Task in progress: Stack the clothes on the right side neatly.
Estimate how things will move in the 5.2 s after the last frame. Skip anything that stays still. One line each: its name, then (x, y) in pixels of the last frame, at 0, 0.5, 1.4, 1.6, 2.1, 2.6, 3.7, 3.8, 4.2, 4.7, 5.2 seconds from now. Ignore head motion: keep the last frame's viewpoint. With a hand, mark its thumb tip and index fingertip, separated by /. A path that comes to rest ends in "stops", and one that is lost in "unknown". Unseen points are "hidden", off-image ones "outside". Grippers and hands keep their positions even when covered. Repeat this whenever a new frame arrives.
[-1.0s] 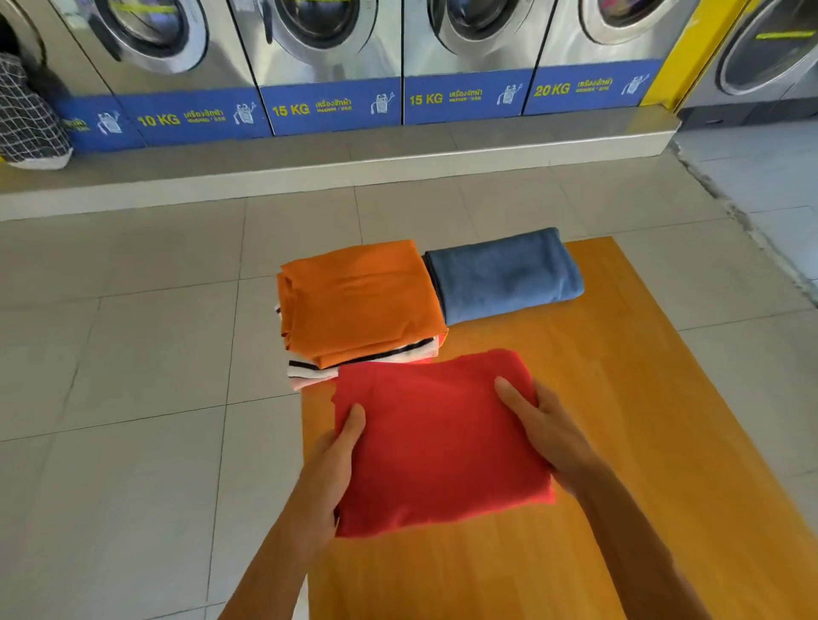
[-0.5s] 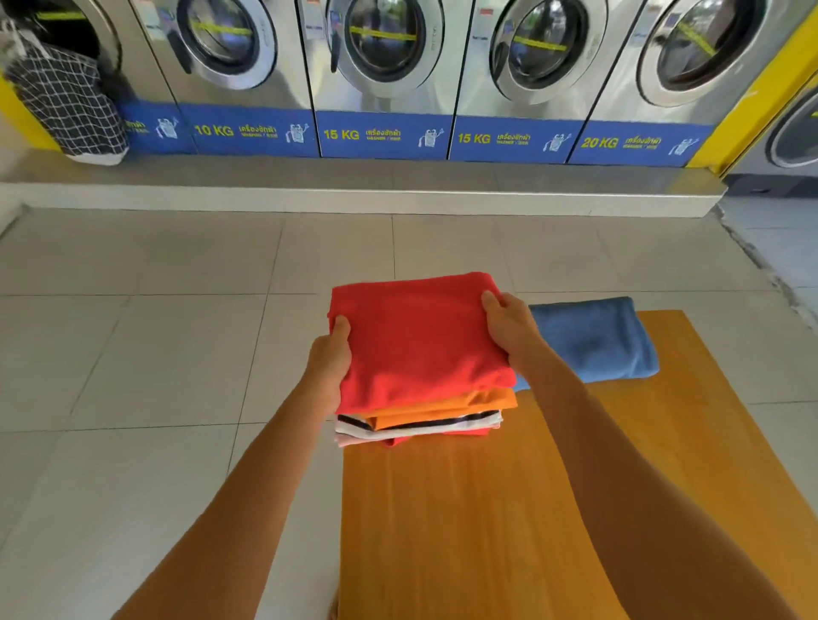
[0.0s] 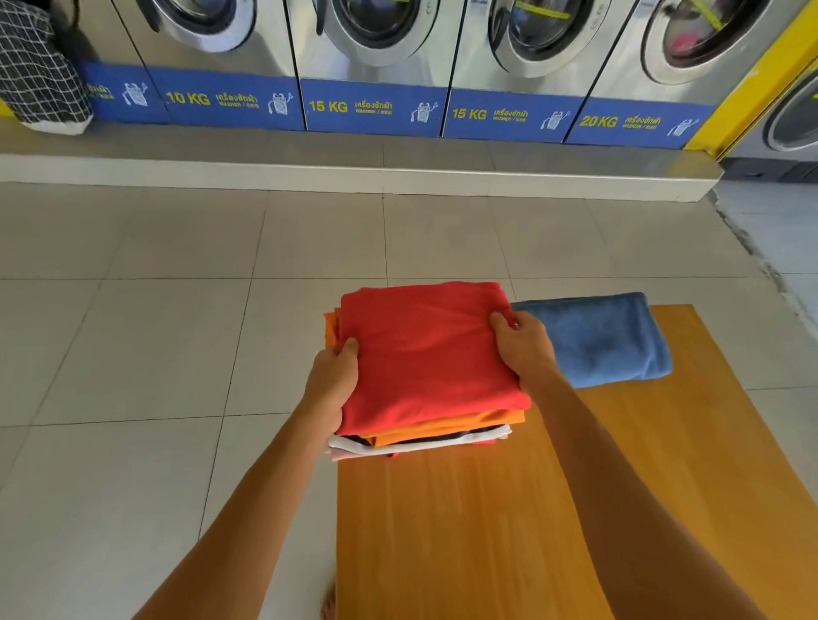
folded red garment: (428, 355) (415, 353) (418, 361) (423, 359) (421, 358) (426, 360) (423, 367) (420, 368) (416, 368) stops
left hand: (352, 333)/(352, 348) (437, 303)/(421, 273) (431, 334)/(408, 295) (364, 326)/(329, 305) (348, 297)/(349, 319) (364, 271)/(372, 260) (493, 271)/(462, 295) (487, 284)/(463, 299) (481, 281)/(457, 292) (367, 277)/(358, 278) (317, 308)/(309, 324)
right hand: (495, 312)/(496, 320) (442, 306)/(437, 289) (444, 322)/(460, 289) (498, 328)/(511, 317) (484, 313)/(495, 334) (524, 337)/(534, 367) (506, 368)/(499, 384) (509, 363)/(496, 381) (503, 368)/(497, 398) (503, 304)/(495, 300) (405, 313)/(407, 292)

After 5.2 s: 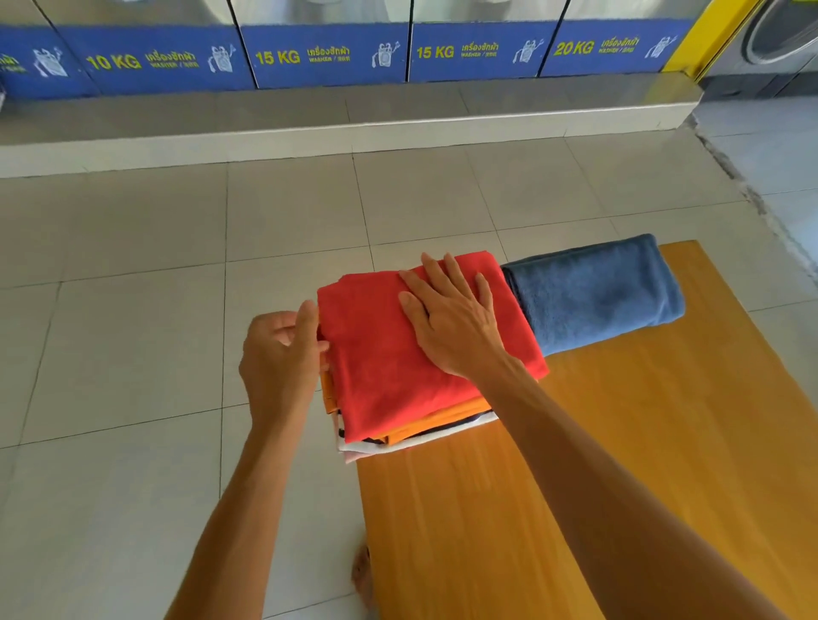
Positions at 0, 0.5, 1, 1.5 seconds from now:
left hand: (310, 298)/(303, 315) (332, 305)/(330, 318) (358, 359)/(352, 367) (357, 421)/(342, 394)
right hand: (408, 290)/(405, 265) (405, 296)/(401, 268) (410, 304)/(415, 263) (456, 326)/(473, 280)

